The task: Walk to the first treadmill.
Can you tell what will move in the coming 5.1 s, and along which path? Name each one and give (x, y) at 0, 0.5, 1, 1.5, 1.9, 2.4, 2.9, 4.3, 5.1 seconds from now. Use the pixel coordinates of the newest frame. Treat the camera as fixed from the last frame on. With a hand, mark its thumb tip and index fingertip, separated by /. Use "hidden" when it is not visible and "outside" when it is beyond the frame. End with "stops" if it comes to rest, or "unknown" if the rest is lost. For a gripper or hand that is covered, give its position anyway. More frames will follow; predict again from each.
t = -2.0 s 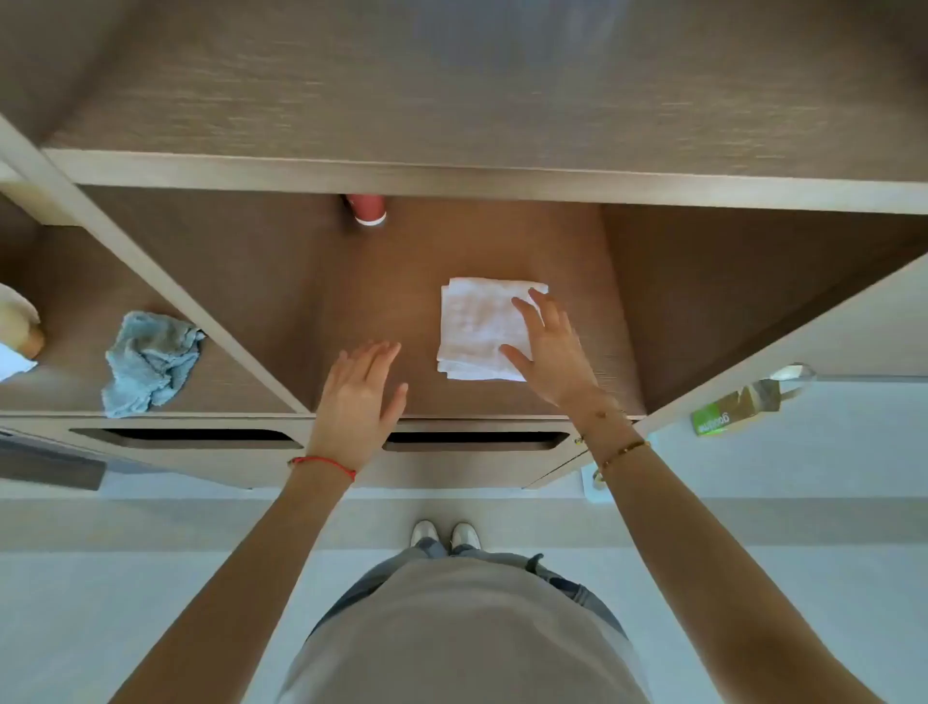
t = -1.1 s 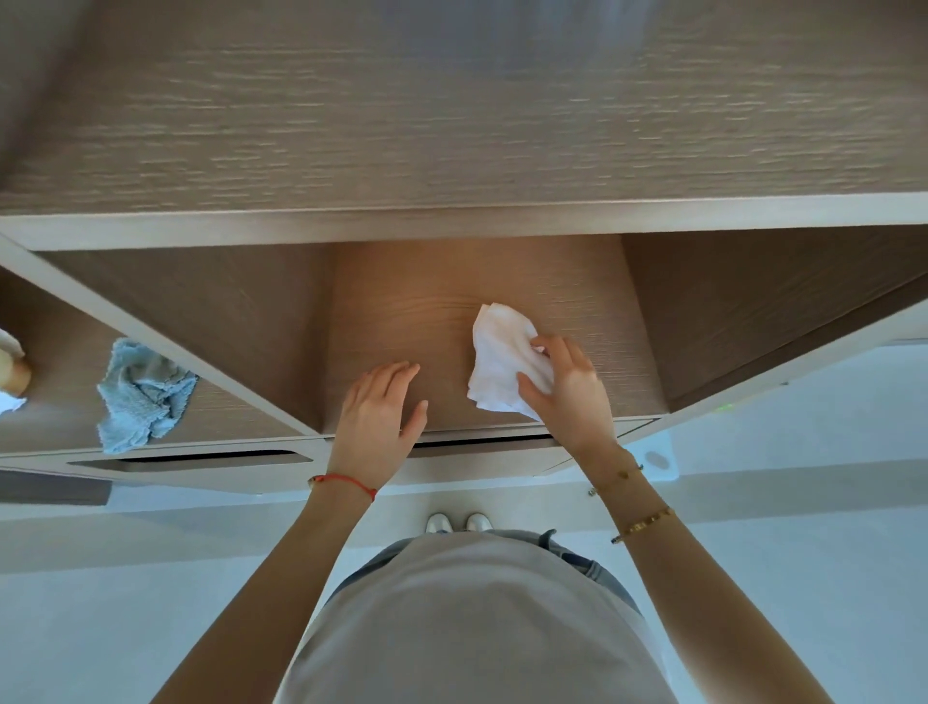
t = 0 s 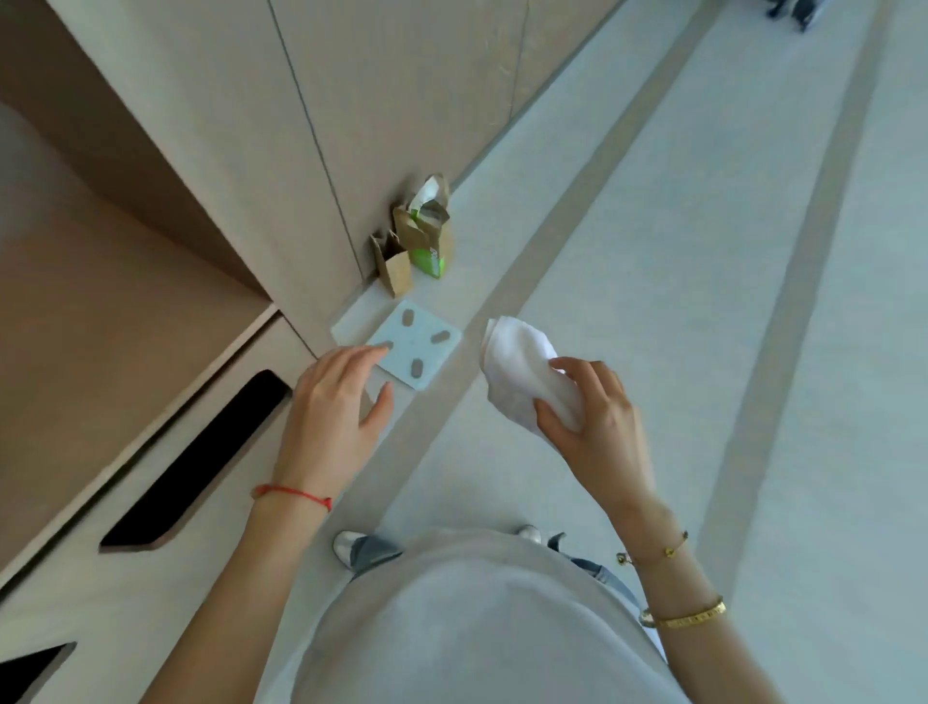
white folded towel: (528, 376) (817, 423) outside outside outside outside outside outside outside
left hand: (385, 388)/(382, 354) (672, 363)/(675, 340) (920, 300)/outside outside outside outside outside outside outside
right hand: (542, 403)/(553, 367) (828, 454)/(857, 425) outside outside outside outside outside outside outside

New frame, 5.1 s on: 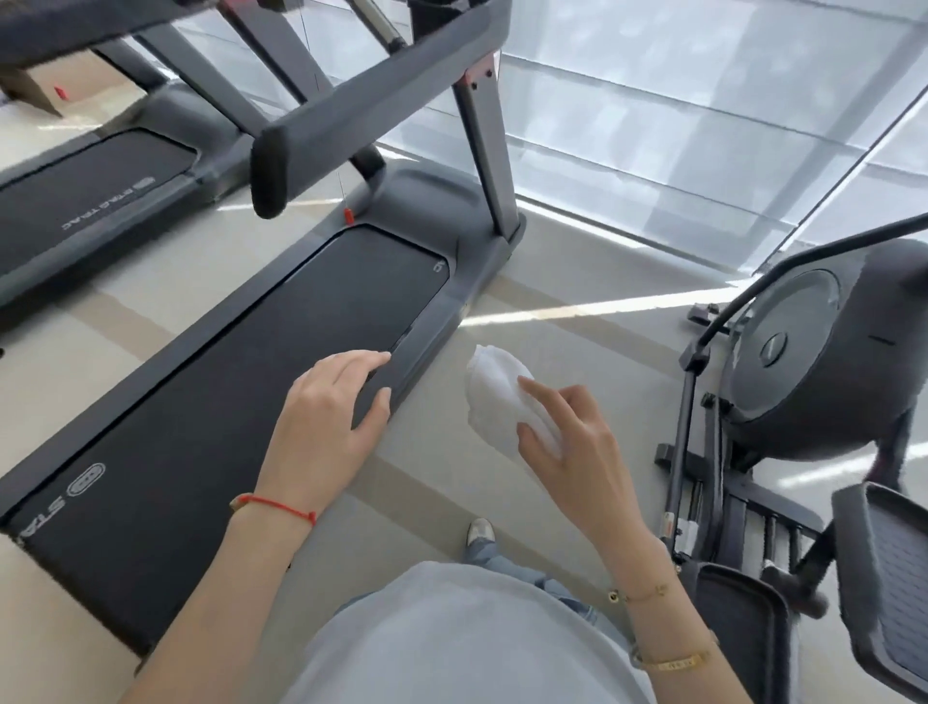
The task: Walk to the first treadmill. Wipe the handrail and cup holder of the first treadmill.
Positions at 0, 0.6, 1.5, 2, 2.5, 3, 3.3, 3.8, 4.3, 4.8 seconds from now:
white folded towel: (512, 404) (477, 193) (371, 59) (341, 109) (315, 128) (292, 136) (310, 123) (302, 128) (297, 131) (307, 129)
left hand: (379, 395)/(384, 362) (392, 227)/(383, 203) (316, 117)/(300, 102) (284, 124)/(263, 115) (268, 140)/(252, 133) (259, 167)/(253, 151) (264, 153)/(248, 144) (271, 157)/(254, 148) (271, 155)/(255, 148) (277, 143)/(258, 125)
right hand: (524, 428)/(524, 386) (494, 205)/(484, 177) (391, 65)/(374, 41) (331, 96)/(310, 86) (294, 97)/(304, 115) (269, 120)/(276, 126) (283, 99)/(309, 113) (274, 105)/(307, 116) (276, 102)/(308, 117) (295, 97)/(304, 111)

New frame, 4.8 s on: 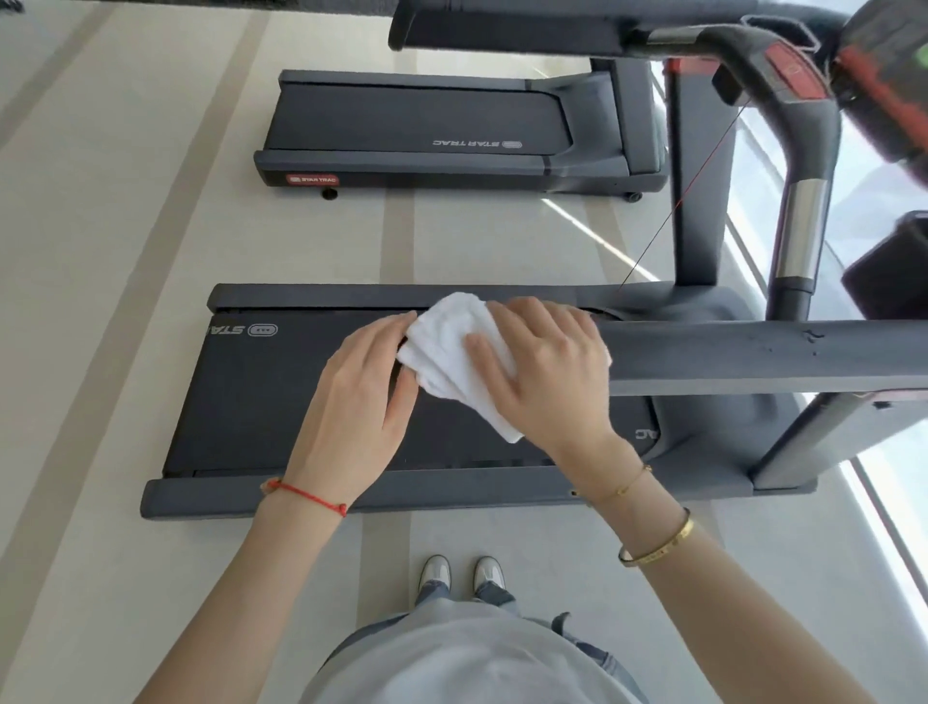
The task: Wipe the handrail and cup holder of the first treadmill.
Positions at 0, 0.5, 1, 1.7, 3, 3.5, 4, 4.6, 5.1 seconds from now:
white folded towel: (476, 360) (499, 358) (506, 361) (487, 353) (681, 354) (754, 354) (743, 358) (591, 355) (503, 356)
left hand: (402, 364)/(412, 320) (422, 358)/(425, 316) (414, 357)/(416, 312) (367, 381)/(369, 339) (600, 341)/(595, 324) (696, 326)/(679, 340) (672, 325)/(665, 319) (495, 328)/(492, 319) (388, 342)/(402, 317)
right hand: (491, 321)/(505, 327) (513, 336)/(523, 319) (520, 332)/(525, 320) (494, 312)/(520, 338) (717, 321)/(707, 323) (773, 318)/(763, 327) (758, 327)/(753, 326) (602, 307)/(631, 340) (523, 329)/(532, 317)

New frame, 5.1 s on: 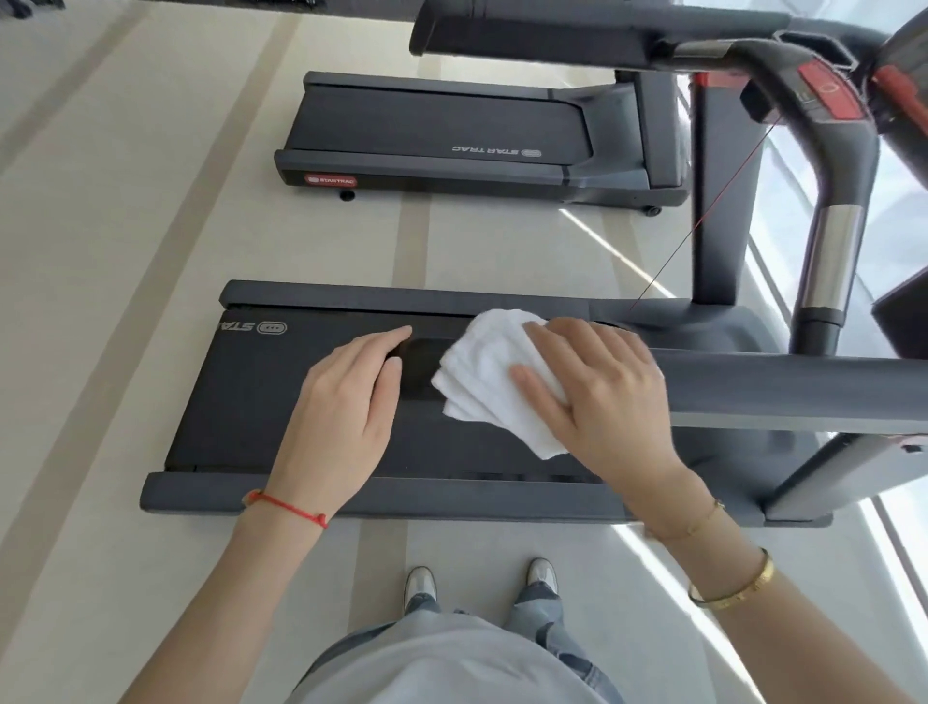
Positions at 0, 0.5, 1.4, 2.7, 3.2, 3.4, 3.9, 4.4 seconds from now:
white folded towel: (508, 380) (486, 380) (482, 381) (917, 402) outside outside outside (843, 391)
left hand: (388, 361)/(405, 334) (377, 372)/(394, 336) (409, 373)/(424, 337) (869, 370)/(837, 379) (859, 368)/(837, 361) (865, 368)/(844, 361) (831, 375)/(802, 359) (723, 360)/(702, 355)
right hand: (530, 354)/(541, 341) (508, 358)/(516, 342) (501, 357)/(513, 335) outside outside outside outside (876, 355)/(873, 370)

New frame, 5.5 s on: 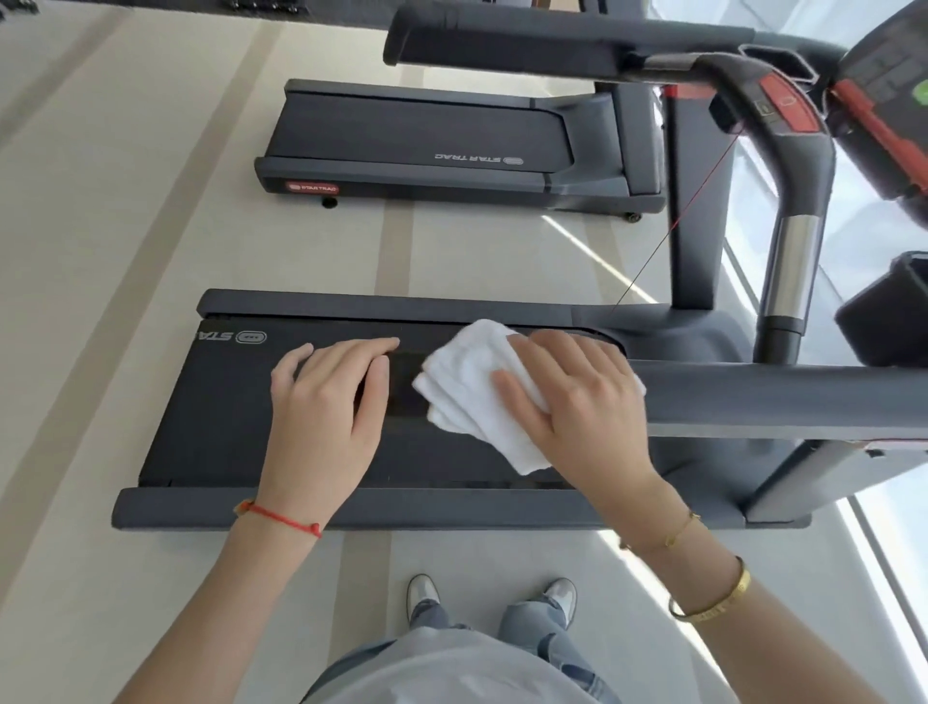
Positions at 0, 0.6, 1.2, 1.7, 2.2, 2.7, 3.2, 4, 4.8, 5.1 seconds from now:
white folded towel: (493, 392) (549, 392) (630, 397) (859, 401) outside outside outside outside outside outside
left hand: (374, 361)/(395, 352) (376, 369)/(396, 349) (541, 379)/(534, 360) (808, 388)/(784, 370) outside outside/(912, 278) outside/(903, 253) outside/(892, 271) outside/(914, 253) outside/(917, 252)
right hand: (514, 359)/(524, 358) (582, 340)/(585, 378) (668, 373)/(669, 356) (902, 381)/(893, 367) outside outside outside (927, 292)/(902, 241) outside outside/(925, 246)

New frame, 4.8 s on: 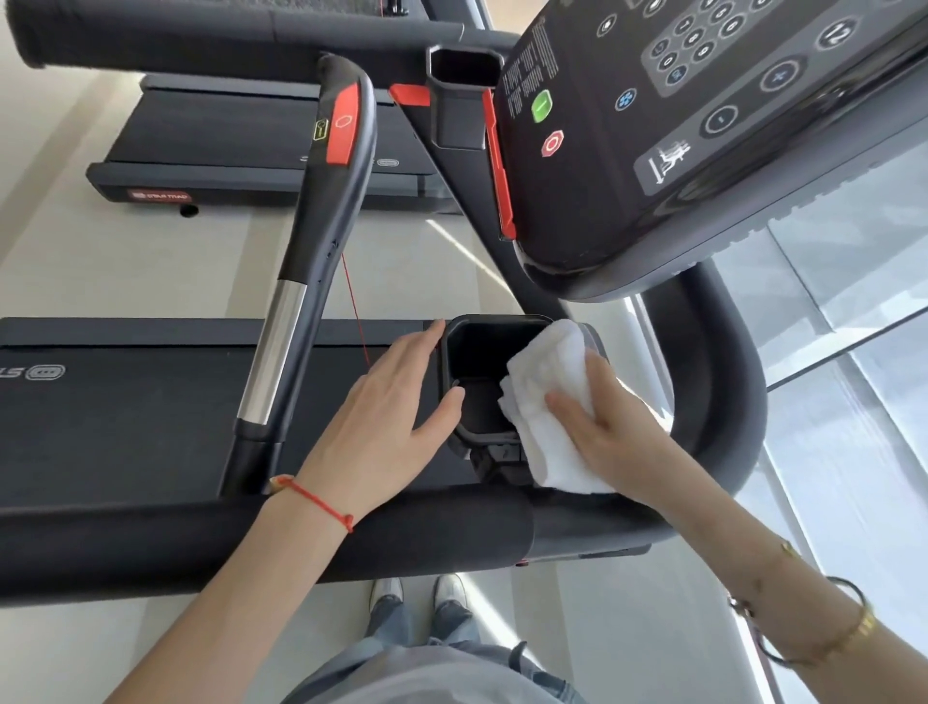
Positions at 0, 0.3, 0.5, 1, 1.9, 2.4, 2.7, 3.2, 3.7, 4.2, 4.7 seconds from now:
white folded towel: (561, 406) (524, 373) (507, 363) (521, 369) (568, 456) (546, 463) (512, 444) (612, 399) (571, 394) (512, 366) (498, 349)
left hand: (461, 386)/(444, 312) (464, 386)/(447, 312) (462, 384)/(444, 319) (464, 383)/(444, 314) (454, 384)/(441, 316) (429, 367)/(444, 320) (429, 365)/(441, 318) (436, 374)/(443, 317) (444, 374)/(451, 320) stops
right hand: (548, 393)/(558, 374) (518, 356)/(494, 297) (483, 342)/(449, 300) (515, 343)/(490, 294) (570, 456)/(553, 382) (530, 465)/(522, 422) (478, 429)/(507, 414) (614, 387)/(630, 326) (563, 415)/(561, 342) (497, 337)/(463, 306) (505, 316)/(485, 285)

